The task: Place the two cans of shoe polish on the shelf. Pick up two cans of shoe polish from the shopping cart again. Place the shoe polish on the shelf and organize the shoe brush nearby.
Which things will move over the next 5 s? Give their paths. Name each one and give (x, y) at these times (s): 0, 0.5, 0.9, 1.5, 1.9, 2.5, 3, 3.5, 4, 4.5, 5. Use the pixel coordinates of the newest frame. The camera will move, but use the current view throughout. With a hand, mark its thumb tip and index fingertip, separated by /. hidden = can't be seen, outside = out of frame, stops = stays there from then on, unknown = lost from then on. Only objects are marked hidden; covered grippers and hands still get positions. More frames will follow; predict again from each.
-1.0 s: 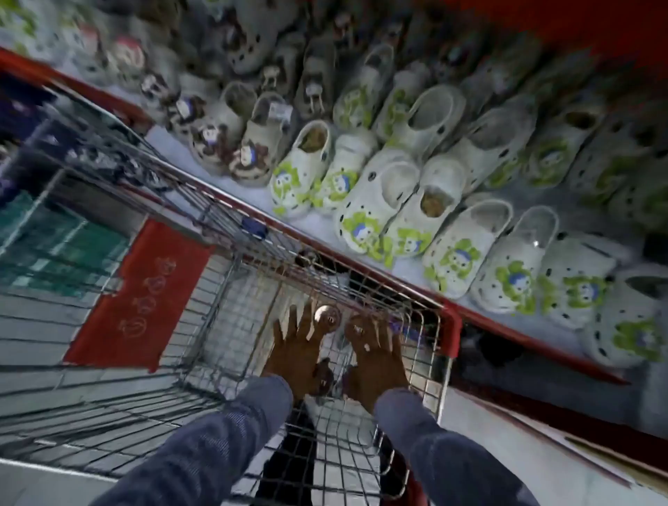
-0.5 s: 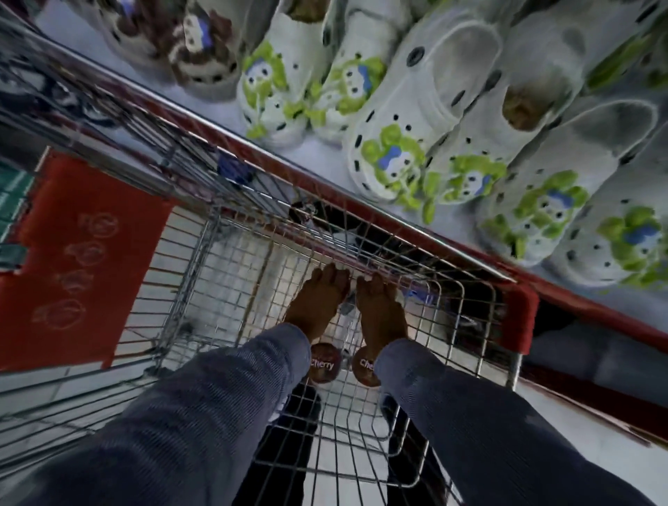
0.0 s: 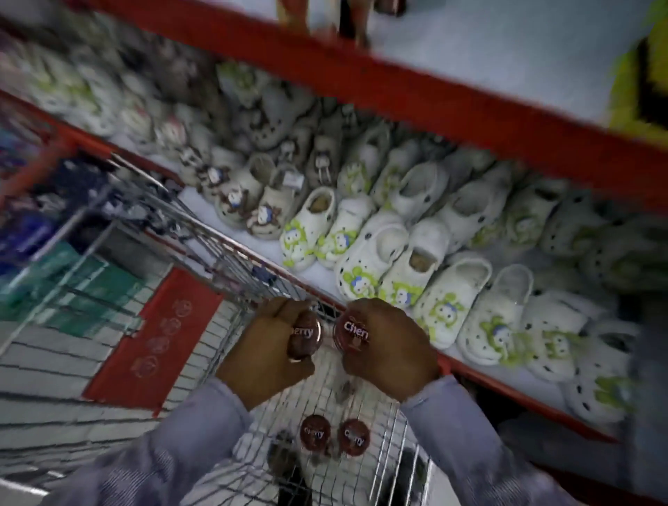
round dark red Cherry shoe polish tin: (304, 336) (373, 97) outside (461, 21) (454, 19) stops
round dark red Cherry shoe polish tin: (354, 333) (531, 93) outside (523, 25) (533, 31) stops
round dark red Cherry shoe polish tin: (315, 432) (315, 432) (315, 432) (315, 432) (315, 432) (315, 432) (318, 428) (321, 405) (314, 268) (458, 8) (443, 64)
round dark red Cherry shoe polish tin: (354, 436) (354, 436) (354, 436) (354, 436) (354, 436) (354, 436) (363, 406) (378, 356) (407, 261) (584, 8) (514, 79)
left hand: (302, 369)/(307, 313) (397, 171)/(405, 11) (488, 31)/outside (481, 35)/outside (495, 1)/outside (326, 388)/(317, 331) (312, 456)/(320, 410) (319, 429)/(319, 390) (327, 323)/(321, 235) (485, 38)/outside (468, 60)/outside
right hand: (342, 364)/(344, 311) (490, 167)/(526, 4) (536, 24)/outside (527, 18)/outside (566, 0)/outside (366, 404)/(362, 342) (349, 436)/(349, 405) (349, 429)/(356, 397) (390, 309)/(402, 242) (549, 52)/outside (497, 88)/(552, 24)

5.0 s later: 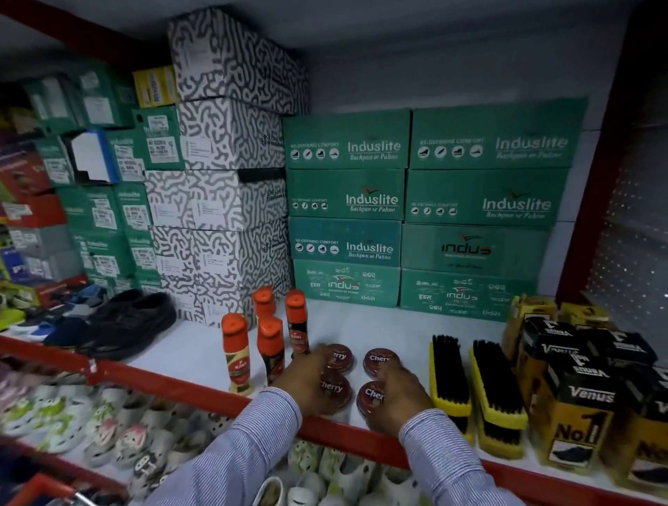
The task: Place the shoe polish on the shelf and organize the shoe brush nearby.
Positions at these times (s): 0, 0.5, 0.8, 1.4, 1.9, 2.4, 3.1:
left hand: (341, 400)/(335, 353) (349, 358)/(342, 354) (354, 355)/(354, 353) (339, 380)/(333, 366) (351, 397)/(348, 377) (346, 397)/(338, 378) (447, 393)/(451, 350)
right hand: (362, 413)/(384, 366) (372, 363)/(366, 363) (374, 364)/(366, 365) (370, 385)/(369, 370) (366, 401)/(366, 388) (360, 400)/(364, 387) (489, 393)/(474, 356)

